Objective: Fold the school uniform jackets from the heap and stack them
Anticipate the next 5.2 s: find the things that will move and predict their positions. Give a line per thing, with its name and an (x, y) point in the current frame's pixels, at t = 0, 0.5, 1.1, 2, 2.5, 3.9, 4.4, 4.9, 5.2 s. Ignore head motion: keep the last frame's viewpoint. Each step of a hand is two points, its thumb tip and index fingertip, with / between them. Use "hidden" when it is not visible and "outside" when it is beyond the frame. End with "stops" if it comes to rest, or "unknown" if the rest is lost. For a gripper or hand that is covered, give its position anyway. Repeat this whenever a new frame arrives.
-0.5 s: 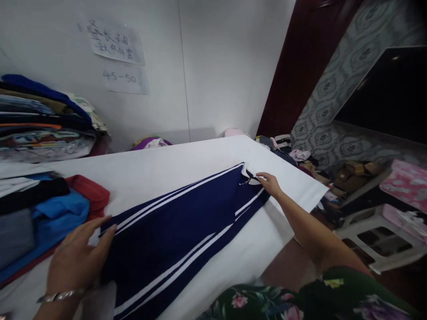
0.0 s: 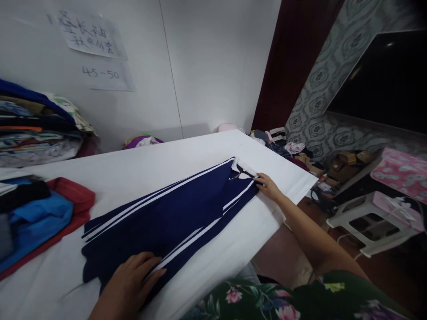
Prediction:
navy school jacket with white stripes: (183, 218) (184, 212) (190, 212) (200, 209) (201, 209) (184, 212) (185, 213) (185, 214) (189, 219)
left hand: (161, 269)/(164, 262) (145, 276)/(156, 262) (137, 256)/(135, 244) (97, 230)/(98, 226) (93, 224)/(87, 230) (117, 227)/(116, 221) unknown
right hand: (258, 184)/(253, 178) (262, 182)/(254, 178) (229, 178)/(225, 173) (203, 211)/(198, 199) (203, 211)/(198, 200) (226, 175)/(228, 170) (219, 171)/(222, 165) (244, 180)/(245, 174) (223, 199)/(217, 188)

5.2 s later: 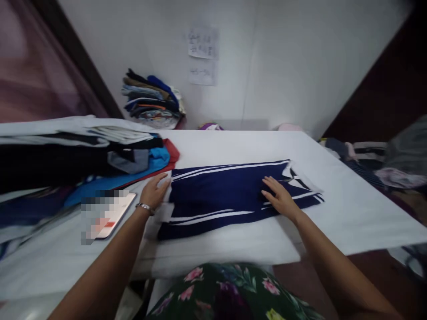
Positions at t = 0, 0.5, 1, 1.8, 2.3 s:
navy school jacket with white stripes: (230, 195) (242, 192) (242, 193) (238, 195) (238, 196)
left hand: (170, 180)/(169, 176) (165, 213)/(159, 208) (160, 214)/(153, 222) (164, 186)/(166, 184) (169, 169)/(165, 173)
right hand: (265, 192)/(262, 181) (227, 213)/(222, 203) (229, 214)/(224, 210) (207, 192)/(205, 180) (203, 184)/(205, 175)

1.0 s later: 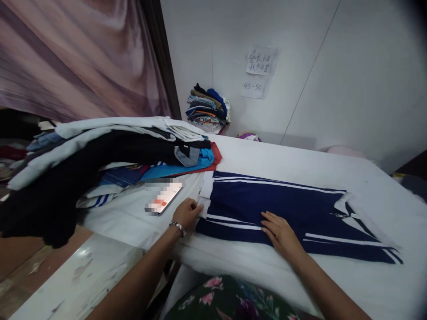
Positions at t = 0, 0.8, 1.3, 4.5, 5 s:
navy school jacket with white stripes: (284, 212) (278, 212) (275, 213) (261, 208) (263, 210)
left hand: (201, 206)/(195, 211) (208, 182)/(209, 181) (213, 168)/(208, 171) unknown
right hand: (264, 229)/(258, 223) (246, 199)/(245, 187) (241, 190)/(243, 181) (302, 241)/(294, 223) (287, 226)/(278, 210)

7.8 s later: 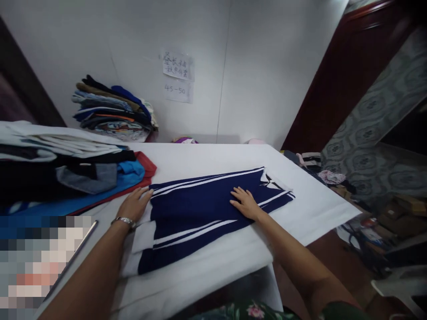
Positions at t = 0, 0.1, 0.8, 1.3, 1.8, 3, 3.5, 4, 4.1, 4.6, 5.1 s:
navy school jacket with white stripes: (210, 210) (215, 207) (223, 205) (222, 204) (228, 204) (229, 206) (230, 203) (220, 209) (217, 207) (213, 206) (213, 206)
right hand: (232, 199)/(231, 191) (235, 200)/(233, 192) (240, 216)/(234, 209) (238, 222)/(230, 212) (188, 251)/(178, 240) (192, 228)/(183, 227) (200, 220)/(195, 213) (198, 221)/(193, 213) (197, 220)/(193, 212) (231, 201)/(231, 192) (290, 193)/(285, 188)

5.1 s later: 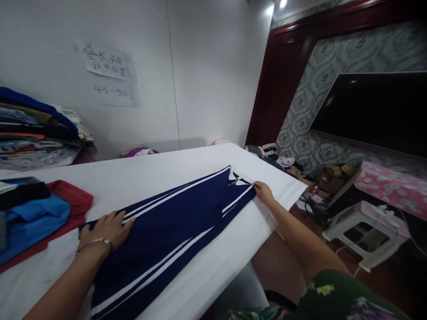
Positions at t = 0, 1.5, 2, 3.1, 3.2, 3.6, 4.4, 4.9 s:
navy school jacket with white stripes: (183, 224) (186, 224) (186, 224) (185, 223) (185, 223) (186, 223) (182, 226) (193, 218)
left hand: (130, 217)/(125, 213) (132, 218)/(124, 212) (132, 217)/(125, 212) (132, 218)/(126, 213) (133, 218)/(126, 213) (133, 218)/(127, 213) (134, 218)/(128, 213) (114, 216)/(114, 213)

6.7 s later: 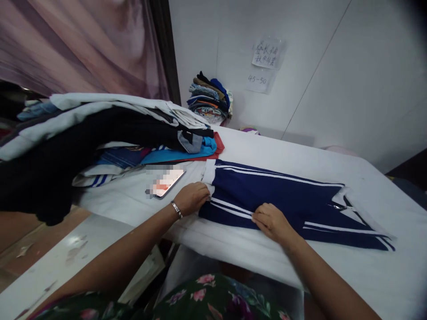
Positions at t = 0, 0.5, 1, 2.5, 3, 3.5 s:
navy school jacket with white stripes: (280, 201) (281, 200) (281, 201) (259, 197) stops
left hand: (208, 197)/(208, 199) (204, 196)/(206, 199) (221, 163)/(219, 166) (228, 163)/(225, 159) stops
right hand: (254, 218)/(252, 219) (252, 221)/(250, 224) (263, 206)/(258, 206) (319, 181)/(322, 177) (332, 182)/(329, 182) (331, 183)/(333, 181)

